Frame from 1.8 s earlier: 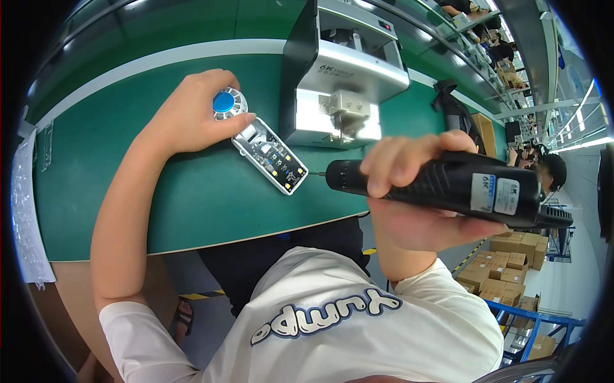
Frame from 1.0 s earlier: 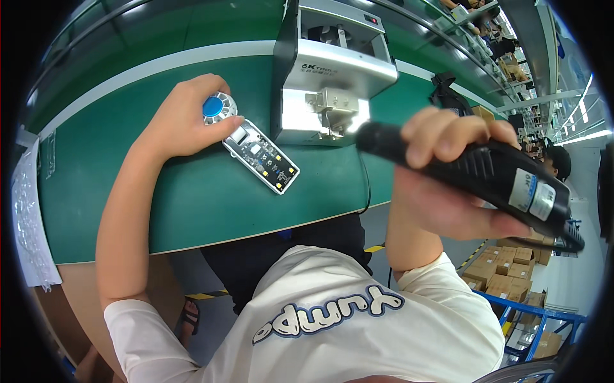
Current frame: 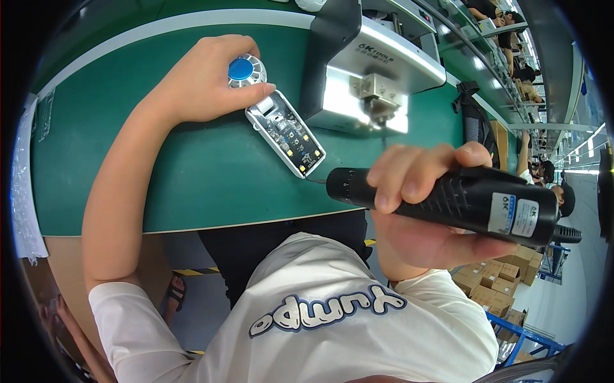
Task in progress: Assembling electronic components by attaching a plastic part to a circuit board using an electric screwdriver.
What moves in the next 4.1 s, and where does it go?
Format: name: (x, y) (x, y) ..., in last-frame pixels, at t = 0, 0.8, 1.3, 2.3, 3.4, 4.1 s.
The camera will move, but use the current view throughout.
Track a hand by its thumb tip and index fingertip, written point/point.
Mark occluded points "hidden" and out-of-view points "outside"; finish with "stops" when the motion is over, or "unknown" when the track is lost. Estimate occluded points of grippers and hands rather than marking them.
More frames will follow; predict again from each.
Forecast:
black electric screwdriver: (446, 199) (446, 174) (519, 116) (482, 191) (470, 154) (434, 168)
white handheld fan with blue cap and exposed circuit board: (275, 119) (274, 113) (281, 116) (273, 114) (246, 80) outside
white handheld fan with white grille and exposed circuit board: hidden hidden outside outside outside (88, 29)
left hand: (266, 90)/(247, 66) (260, 88)/(248, 62) (260, 94)/(245, 67) (260, 91)/(246, 65) (234, 56)/(216, 44) outside
right hand: (512, 260)/(478, 131) (521, 230)/(471, 104) (552, 219)/(567, 112) (544, 267)/(530, 130) (511, 157)/(492, 127) (466, 160)/(447, 139)

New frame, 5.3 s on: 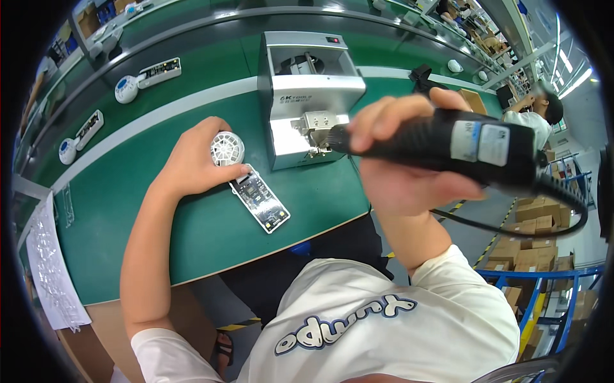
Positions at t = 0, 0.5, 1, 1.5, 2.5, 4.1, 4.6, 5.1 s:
black electric screwdriver: (436, 144) (368, 139) (340, 130) (414, 115) (322, 143) (429, 147) (427, 150) (426, 142)
white handheld fan with white grille and exposed circuit board: (249, 184) (265, 183) (263, 182) (261, 184) (263, 184) (237, 162) (137, 170) (123, 186)
left hand: (241, 169)/(228, 133) (261, 168)/(247, 138) (262, 166)/(247, 139) (258, 169)/(245, 141) (263, 167)/(249, 137) (220, 161)/(226, 120) (167, 162)/(110, 140) (97, 157)/(88, 159)
right hand: (490, 189)/(429, 81) (451, 172)/(353, 84) (417, 153)/(316, 83) (483, 165)/(397, 65) (417, 172)/(294, 87) (462, 159)/(426, 119) (444, 166)/(411, 122) (448, 156)/(408, 114)

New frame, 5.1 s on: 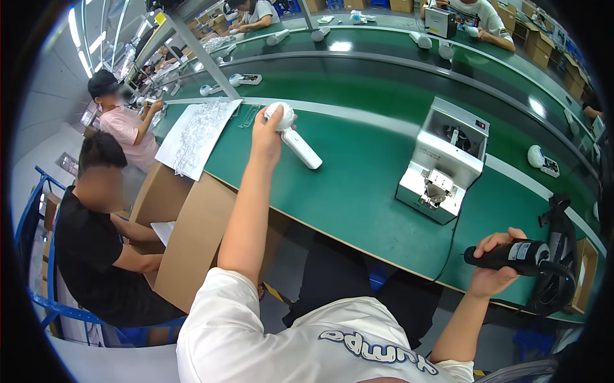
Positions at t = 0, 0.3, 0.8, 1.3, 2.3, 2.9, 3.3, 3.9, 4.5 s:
black electric screwdriver: (507, 256) (507, 255) (511, 251) (512, 249) (437, 219) (350, 178) (362, 178) (353, 173) (452, 178)
white handheld fan with white grille and exposed circuit board: (293, 137) (294, 136) (283, 138) (262, 148) (346, 203) stops
left hand: (287, 110)/(279, 105) (278, 107)/(280, 109) (250, 124)/(260, 125) (225, 141)/(235, 133) (339, 195)/(334, 167) (340, 199)/(335, 175) unknown
right hand: (512, 278)/(511, 224) (517, 277)/(514, 224) (532, 267)/(522, 221) (534, 259)/(525, 216) (490, 248)/(451, 157) (361, 197)/(331, 128) (378, 184)/(343, 120) (377, 173)/(329, 124) (484, 275)/(442, 113)

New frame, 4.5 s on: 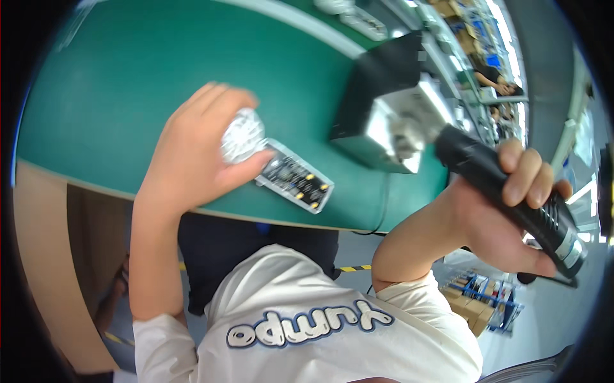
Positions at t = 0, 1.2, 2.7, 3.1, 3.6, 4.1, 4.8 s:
black electric screwdriver: (508, 196) (409, 215) (521, 229) (502, 206) (437, 191) (418, 205) (421, 212)
white handheld fan with white grille and exposed circuit board: (276, 165) (278, 164) (274, 169) (269, 151) hidden hidden hidden
white handheld fan with blue cap and exposed circuit board: (351, 15) (351, 15) (351, 15) (351, 15) (351, 15) (351, 15) outside
left hand: (259, 151)/(250, 113) (267, 147)/(251, 110) (255, 157)/(248, 117) (241, 139)/(229, 101) unknown
right hand: (542, 294)/(567, 192) (495, 288)/(476, 142) (515, 299)/(565, 219) (517, 259)/(531, 193) (461, 191)/(454, 179) (444, 204)/(433, 187) (448, 205)/(433, 190)

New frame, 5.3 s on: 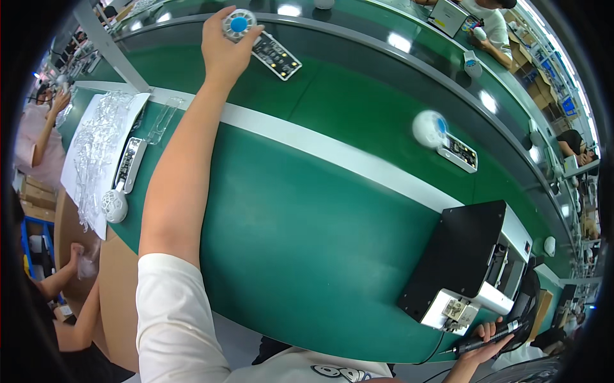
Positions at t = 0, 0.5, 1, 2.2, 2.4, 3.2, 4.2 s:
black electric screwdriver: (486, 337) (485, 335) (483, 339) (510, 262) (505, 242) (504, 241) (518, 233)
white handheld fan with blue cap and exposed circuit board: (262, 46) (276, 61) (234, 56) (234, 56) (234, 56) (234, 56) hidden
left hand: (257, 27)/(231, 10) (271, 39)/(249, 29) (372, 79)/(359, 54) (347, 114)/(336, 116) (339, 114)/(324, 122) (330, 117)/(319, 121) (382, 155)/(372, 148)
right hand: (512, 330)/(501, 317) (514, 332)/(501, 320) (509, 336)/(500, 319) (537, 259)/(516, 248) (528, 226)/(511, 227) (518, 228)/(502, 231) (522, 226)/(508, 219)

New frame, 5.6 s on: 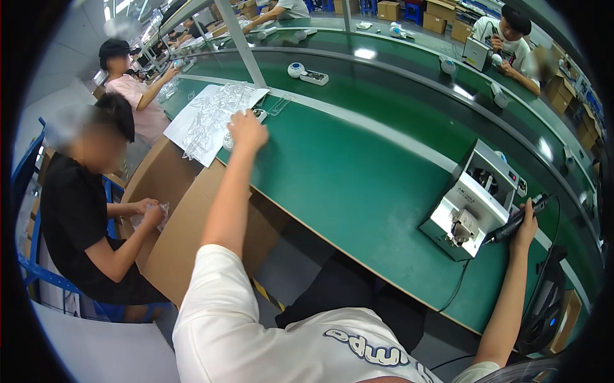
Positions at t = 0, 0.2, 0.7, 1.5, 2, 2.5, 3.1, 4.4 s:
white handheld fan with white grille and exposed circuit board: (248, 124) (247, 130) (306, 178) (331, 152) (239, 127) hidden hidden hidden
white handheld fan with blue cap and exposed circuit board: (511, 174) (511, 174) (511, 174) (511, 174) (511, 174) (511, 174) (422, 122) (405, 103)
left hand: (262, 124)/(249, 112) (249, 139)/(238, 126) (304, 161)/(301, 138) (311, 164)/(307, 145) (230, 177)/(218, 167) (242, 153)/(238, 151) (408, 122)/(397, 98) (409, 128)/(404, 135)

